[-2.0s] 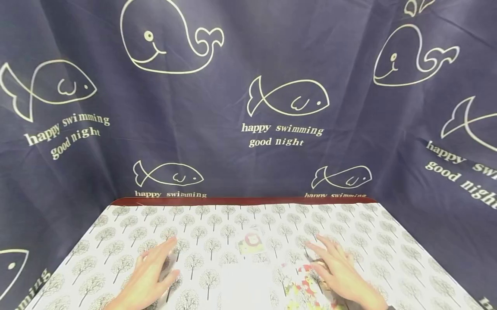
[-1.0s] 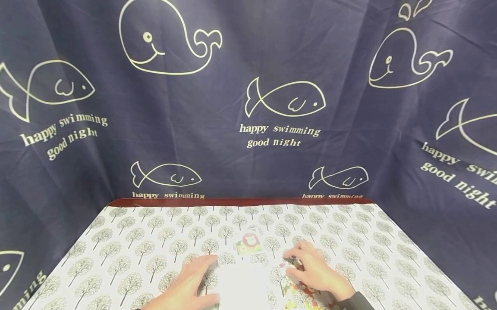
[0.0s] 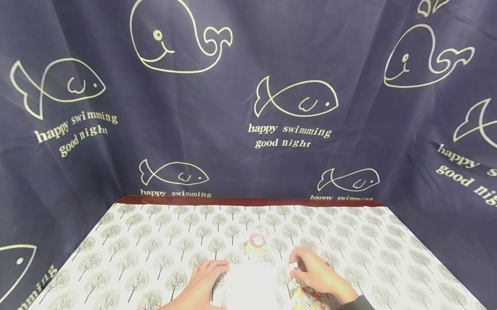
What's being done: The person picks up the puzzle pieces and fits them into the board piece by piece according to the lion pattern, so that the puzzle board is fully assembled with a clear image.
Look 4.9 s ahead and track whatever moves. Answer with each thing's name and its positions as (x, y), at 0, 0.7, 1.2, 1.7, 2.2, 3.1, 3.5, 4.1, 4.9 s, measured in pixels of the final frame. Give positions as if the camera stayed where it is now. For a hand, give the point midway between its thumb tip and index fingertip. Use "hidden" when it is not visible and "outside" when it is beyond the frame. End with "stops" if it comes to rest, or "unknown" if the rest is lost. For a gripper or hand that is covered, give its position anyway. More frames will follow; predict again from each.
white puzzle piece with pink mark: (294, 266) (266, 261) (245, 268) (234, 267) stops
white puzzle piece with red mane edge: (310, 271) (310, 271) (310, 271) (310, 271) (310, 271) (310, 271) (310, 271) (307, 267) (281, 263)
right hand: (294, 269) (272, 263) (253, 269) (240, 269) (240, 270) (273, 262) (305, 254) (309, 270) (287, 261)

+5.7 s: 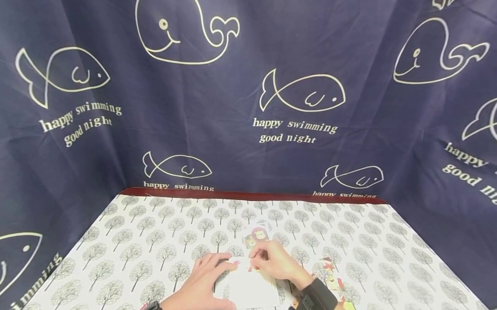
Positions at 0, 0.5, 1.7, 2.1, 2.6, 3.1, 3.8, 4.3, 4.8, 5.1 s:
puzzle piece with red mane and dark corner: (328, 263) (328, 263) (328, 263) (328, 263) (325, 264) (323, 265) (326, 262) (314, 253) (288, 255) (276, 260)
right hand: (255, 263) (253, 262) (255, 261) (259, 255) (293, 251) (321, 260) (326, 267) (313, 254) (291, 254) (281, 258)

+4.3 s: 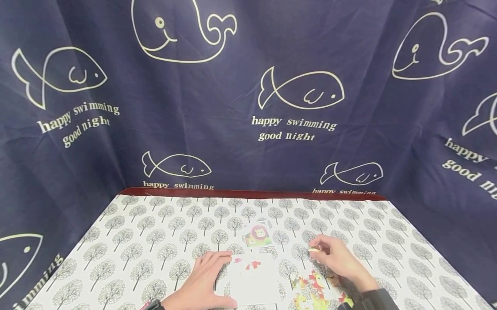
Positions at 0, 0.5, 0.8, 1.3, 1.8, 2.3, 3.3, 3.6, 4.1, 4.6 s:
puzzle piece with red mane and dark corner: (314, 251) (288, 253) (276, 257) (264, 260) stops
puzzle piece with green and orange patches: (298, 282) (298, 282) (298, 282) hidden hidden hidden (296, 280) (294, 278) (271, 271) (255, 275)
right hand: (313, 251) (291, 251) (281, 255) (268, 259) (268, 262) (268, 259) (300, 281) (296, 280) (276, 275) (258, 275)

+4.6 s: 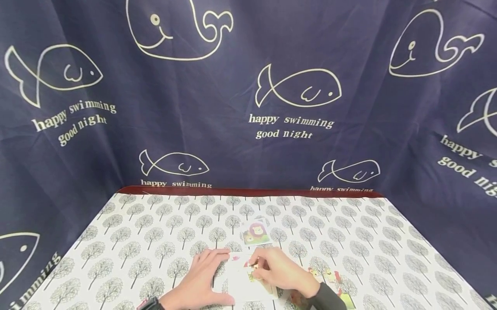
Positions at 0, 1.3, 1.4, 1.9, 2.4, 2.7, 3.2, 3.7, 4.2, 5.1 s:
puzzle piece with green and orange patches: (252, 272) (238, 271) stops
red and yellow lion face puzzle piece: hidden (312, 275) (312, 275) (312, 275) (312, 275) (312, 275) (312, 276) (311, 276) (310, 271) (275, 265)
right hand: (256, 273) (243, 273) (244, 273) (244, 277) (243, 277) (248, 276) (278, 276) (308, 275) (308, 274) (277, 262)

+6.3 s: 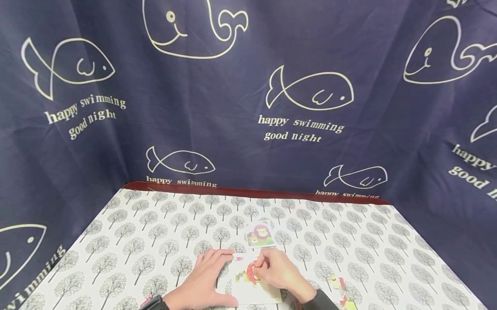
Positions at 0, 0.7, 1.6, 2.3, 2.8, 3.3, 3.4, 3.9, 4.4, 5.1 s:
yellow, red and green puzzle piece: (337, 282) (337, 282) (337, 282) (336, 283) (336, 281) (316, 270) (309, 268) (287, 267) (272, 271) (264, 271)
right hand: (260, 273) (269, 270) (328, 279) (343, 288) (343, 285) (323, 272) (316, 271) (294, 269) (280, 272) (268, 270)

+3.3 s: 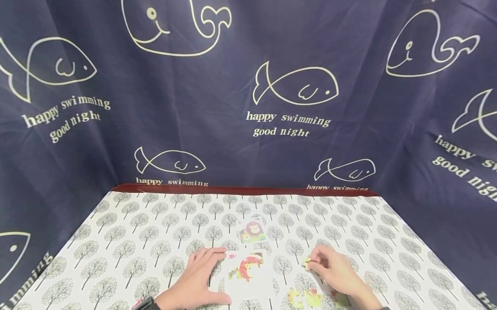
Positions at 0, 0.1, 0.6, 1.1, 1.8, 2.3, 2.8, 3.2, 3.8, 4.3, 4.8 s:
yellow, red and green puzzle piece: (308, 263) (301, 262) (279, 262) (264, 267) (257, 267) stops
green and yellow lion cub puzzle piece: (295, 297) (295, 297) (295, 297) (295, 297) (295, 297) (295, 297) (295, 297) (295, 297) (294, 294) (294, 294) (289, 287)
right hand: (314, 265) (308, 265) (286, 264) (273, 267) (261, 266) (264, 268) (263, 268) (275, 273) (292, 294) (295, 298) (289, 285)

